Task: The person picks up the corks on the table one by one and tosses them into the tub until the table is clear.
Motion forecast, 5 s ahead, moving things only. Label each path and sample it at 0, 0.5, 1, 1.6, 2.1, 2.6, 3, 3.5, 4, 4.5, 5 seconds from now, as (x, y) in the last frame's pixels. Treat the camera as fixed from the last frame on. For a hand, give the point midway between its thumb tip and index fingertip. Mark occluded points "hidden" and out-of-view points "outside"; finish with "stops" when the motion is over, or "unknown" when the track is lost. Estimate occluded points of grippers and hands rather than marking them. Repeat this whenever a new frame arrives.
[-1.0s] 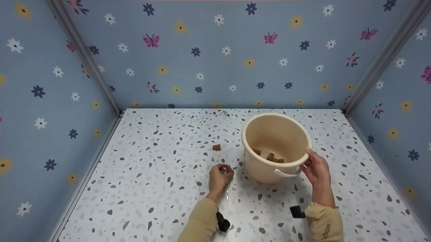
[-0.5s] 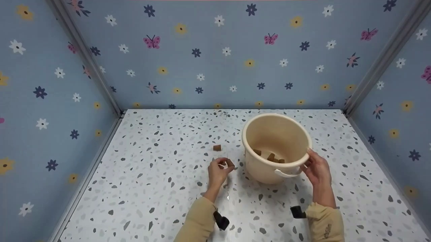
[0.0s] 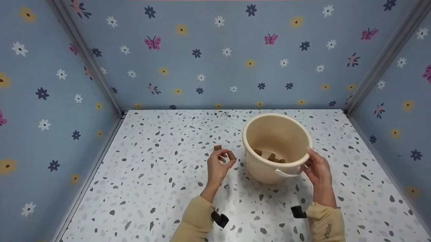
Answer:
small brown cork: (231, 155) (238, 146) (250, 139) (260, 137) hidden hidden hidden hidden hidden hidden hidden
left hand: (228, 153) (236, 143) (247, 136) (257, 135) (259, 133) (248, 130) (238, 130) (227, 135) (218, 139) (214, 144) (213, 145)

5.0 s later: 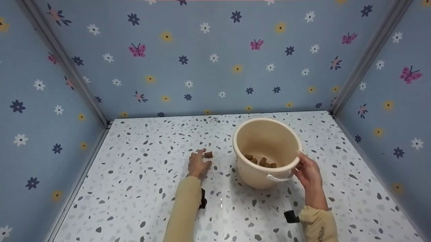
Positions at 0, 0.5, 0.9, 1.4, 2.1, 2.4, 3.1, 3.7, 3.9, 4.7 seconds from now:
small brown cork: (208, 155) (208, 155) (210, 158) (211, 159) (212, 149) (212, 145) (228, 136) (249, 137) hidden hidden
left hand: (203, 152) (204, 153) (204, 156) (205, 157) (206, 148) (206, 144) (221, 135) (242, 136) (245, 136) (232, 135)

